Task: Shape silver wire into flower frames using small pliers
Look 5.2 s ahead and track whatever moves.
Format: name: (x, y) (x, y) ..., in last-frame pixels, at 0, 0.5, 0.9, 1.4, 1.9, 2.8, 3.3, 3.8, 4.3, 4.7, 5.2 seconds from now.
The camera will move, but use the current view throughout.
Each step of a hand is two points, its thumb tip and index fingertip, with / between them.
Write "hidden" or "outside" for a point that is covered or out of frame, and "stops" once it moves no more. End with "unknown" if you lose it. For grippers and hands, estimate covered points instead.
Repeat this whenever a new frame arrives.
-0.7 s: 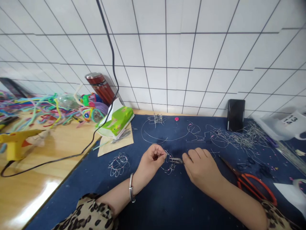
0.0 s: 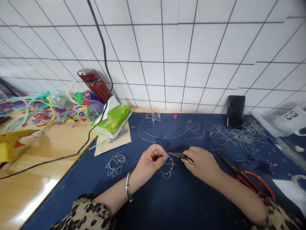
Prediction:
left hand: (167, 157)/(166, 156) (167, 157)/(168, 156) (165, 154)/(166, 155) (165, 155)/(165, 156) (164, 152)/(165, 154) (164, 151)/(165, 155) (165, 152)/(166, 155) (165, 153)/(166, 155) (165, 155)/(165, 157) (163, 158)/(164, 159) (161, 159)/(164, 160)
right hand: (185, 158)/(185, 159) (185, 160)/(184, 160) (186, 158)/(184, 154) (189, 160)/(179, 155) (185, 159)/(184, 158) (184, 159)/(183, 160) (184, 159)/(185, 163) stops

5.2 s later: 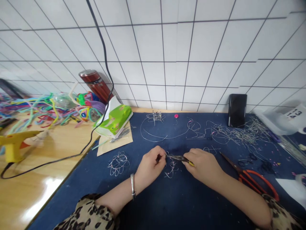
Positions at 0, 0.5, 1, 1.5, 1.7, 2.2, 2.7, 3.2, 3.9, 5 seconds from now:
silver wire flower frame: (171, 165) (170, 165) (171, 164) (171, 165) (170, 167) (170, 165) (174, 174) (175, 176) (177, 175) (175, 173)
small yellow-handled pliers: (185, 159) (185, 159) (184, 161) (184, 163) (184, 162) (186, 154) (194, 152) stops
left hand: (163, 158)/(166, 159) (164, 158)/(166, 160) (164, 158)/(166, 159) (163, 159)/(165, 160) (164, 158)/(165, 159) (166, 156)/(164, 157) (170, 163)/(169, 165) (168, 164)/(172, 166) (173, 169)/(174, 173) (170, 165)/(173, 167)
right hand: (186, 161)/(187, 162) (186, 161)/(186, 161) (186, 161)/(187, 163) (185, 164)/(187, 166) (186, 163)/(186, 164) (186, 159)/(187, 152) (176, 168)/(176, 164) (177, 171)/(177, 167) (177, 173)/(178, 169) (181, 168)/(181, 169)

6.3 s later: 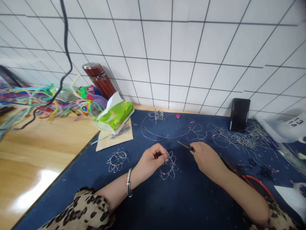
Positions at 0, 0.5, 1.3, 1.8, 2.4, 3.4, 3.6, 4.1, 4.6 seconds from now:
small yellow-handled pliers: (190, 148) (183, 157) stops
left hand: (166, 156)/(166, 157) (166, 156)/(167, 157) (168, 155)/(169, 158) (170, 156)/(169, 159) (170, 157)/(170, 159) (172, 161)/(171, 157) (172, 162)/(171, 158) (171, 158)/(168, 156) (170, 157)/(166, 155)
right hand: (194, 152)/(192, 152) (186, 161)/(187, 157) (185, 161)/(188, 157) (185, 161)/(188, 156) (185, 161)/(188, 157) (185, 162)/(189, 161) (185, 163)/(189, 162) (184, 163)/(188, 161) (186, 161)/(188, 157)

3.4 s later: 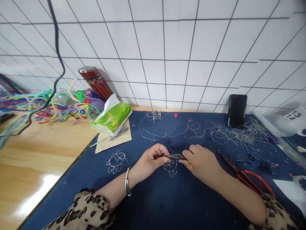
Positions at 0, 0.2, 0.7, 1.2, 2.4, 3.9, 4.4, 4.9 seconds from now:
silver wire flower frame: (171, 164) (171, 163) (166, 164) (165, 164) (165, 165) (159, 153) stops
left hand: (169, 159)/(169, 156) (169, 160)/(168, 156) (168, 156)/(166, 154) (167, 155)/(164, 153) (168, 156)/(162, 154) (160, 146)/(161, 143) (161, 147)/(161, 145) (162, 148)/(162, 148)
right hand: (182, 160)/(187, 158) (182, 161)/(187, 159) (182, 160)/(186, 159) (184, 159)/(186, 155) (183, 160)/(188, 159) (184, 163)/(190, 159) (188, 161)/(194, 159) (184, 161)/(189, 158)

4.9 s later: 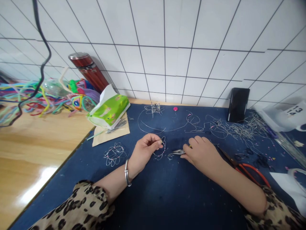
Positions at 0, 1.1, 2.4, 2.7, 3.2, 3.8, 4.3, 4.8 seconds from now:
small yellow-handled pliers: (184, 152) (192, 146) (193, 148) (192, 148) (192, 151) (195, 143) (185, 154) (180, 154)
right hand: (184, 154)/(188, 151) (193, 148)/(199, 147) (194, 151)/(199, 148) (194, 150)/(199, 148) (190, 156)/(195, 153) (196, 146)/(200, 145) (186, 157)/(191, 154) (183, 156)/(186, 155)

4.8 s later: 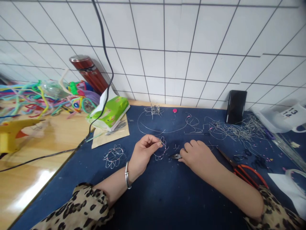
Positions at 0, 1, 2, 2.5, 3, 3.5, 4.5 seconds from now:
silver wire flower frame: (161, 149) (172, 158) (168, 156) (162, 150) stops
small yellow-handled pliers: (180, 156) (186, 147) (187, 148) (182, 152) (186, 152) (187, 151) (189, 158)
left hand: (161, 143)/(160, 143) (168, 151)/(167, 146) (165, 151)/(163, 149) (158, 141)/(156, 142) stops
right hand: (183, 158)/(186, 157) (188, 150)/(191, 145) (186, 150)/(192, 150) (181, 149)/(190, 160) (180, 145)/(189, 158) (181, 144)/(189, 157) (186, 154)/(187, 166)

